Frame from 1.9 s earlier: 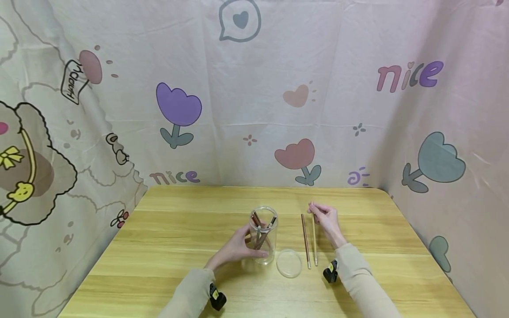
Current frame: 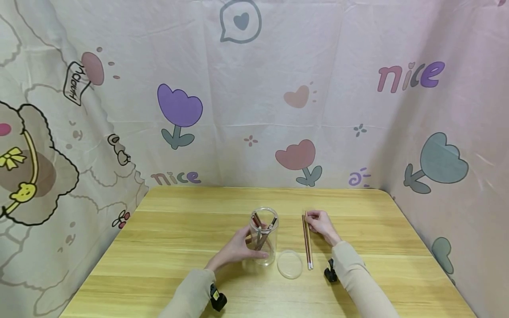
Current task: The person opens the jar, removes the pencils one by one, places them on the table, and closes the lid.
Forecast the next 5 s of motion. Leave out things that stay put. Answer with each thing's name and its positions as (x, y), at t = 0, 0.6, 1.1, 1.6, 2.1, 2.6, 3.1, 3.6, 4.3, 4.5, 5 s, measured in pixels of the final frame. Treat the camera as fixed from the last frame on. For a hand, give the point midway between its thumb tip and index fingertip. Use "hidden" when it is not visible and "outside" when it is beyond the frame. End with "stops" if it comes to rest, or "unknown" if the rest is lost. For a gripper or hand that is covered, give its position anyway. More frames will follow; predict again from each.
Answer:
right hand: (299, 219) (299, 221) (299, 221) (299, 221) (300, 215) (296, 206) (287, 196) (275, 202) (265, 216) (266, 218) (264, 225)

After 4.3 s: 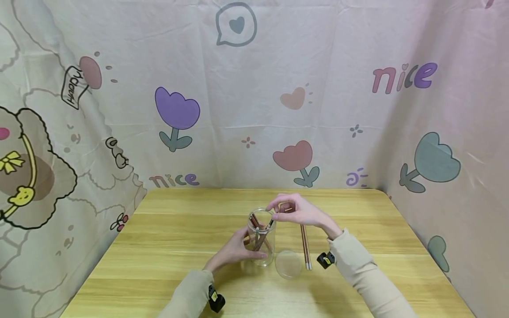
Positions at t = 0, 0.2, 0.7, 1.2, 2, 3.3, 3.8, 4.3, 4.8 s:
teal pencil: hidden hidden hidden hidden hidden (260, 230) (267, 221) (273, 216) (276, 209)
right hand: (262, 217) (263, 218) (262, 225) (260, 227) (258, 226) (246, 217) (253, 203) (267, 188) (267, 180)

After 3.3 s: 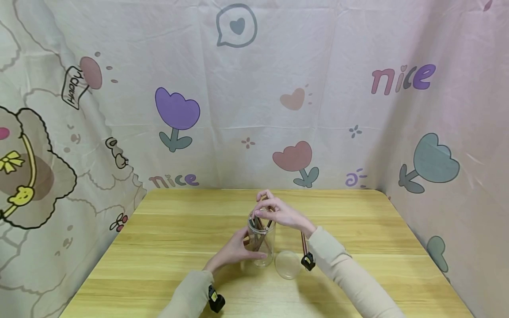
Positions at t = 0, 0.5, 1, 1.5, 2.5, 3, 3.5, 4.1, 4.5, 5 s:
teal pencil: (259, 230) (266, 221) (273, 216) (275, 209) (291, 190) (303, 187) (312, 189) (315, 197) (314, 205) (315, 211)
right hand: (246, 218) (252, 203) (267, 188) (267, 180) (296, 165) (311, 160) (316, 160) (312, 169) (308, 176) (308, 183)

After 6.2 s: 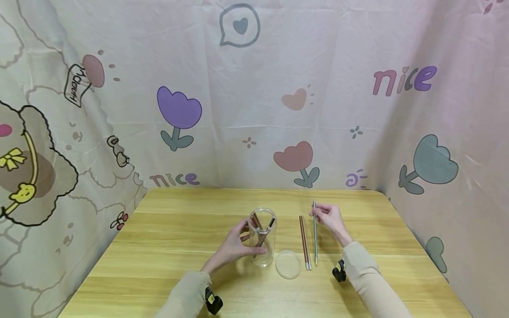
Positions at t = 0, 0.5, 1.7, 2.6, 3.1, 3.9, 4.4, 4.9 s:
teal pencil: (315, 233) (314, 237) (310, 242) stops
right hand: (306, 209) (305, 214) (300, 221) (299, 221) (299, 221) (299, 213) (295, 205) (284, 205)

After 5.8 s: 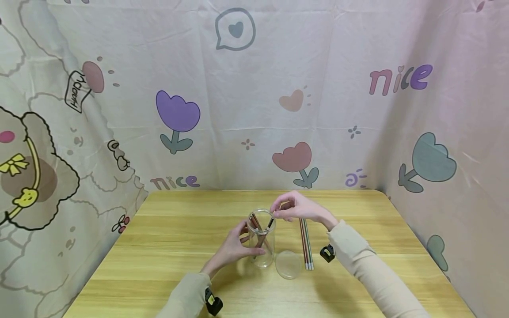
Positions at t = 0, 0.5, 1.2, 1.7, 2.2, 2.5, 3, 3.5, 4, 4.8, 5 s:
dark navy pencil: (265, 234) (265, 234) (265, 234) (263, 233) (259, 232) (261, 230) (268, 224) (272, 219) (275, 213) (284, 194) (290, 190)
right hand: (265, 217) (264, 218) (261, 220) (258, 220) (254, 218) (252, 216) (257, 204) (265, 192) (275, 182) (286, 170) (294, 169)

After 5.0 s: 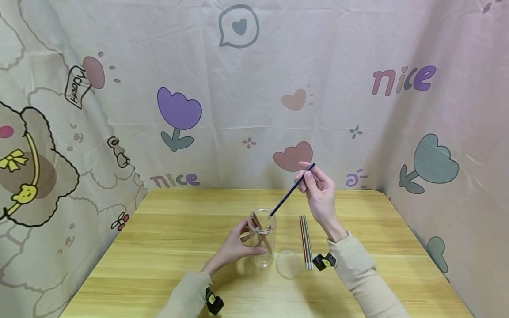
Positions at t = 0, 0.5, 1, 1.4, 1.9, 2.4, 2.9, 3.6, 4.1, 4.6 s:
dark navy pencil: (292, 190) (303, 186) (312, 193) (312, 201) (314, 210) (314, 219) (314, 228) (314, 233) (314, 235) (314, 237)
right hand: (297, 168) (313, 165) (315, 167) (308, 174) (306, 183) (305, 195) (306, 203) (304, 209) (304, 213) (304, 216)

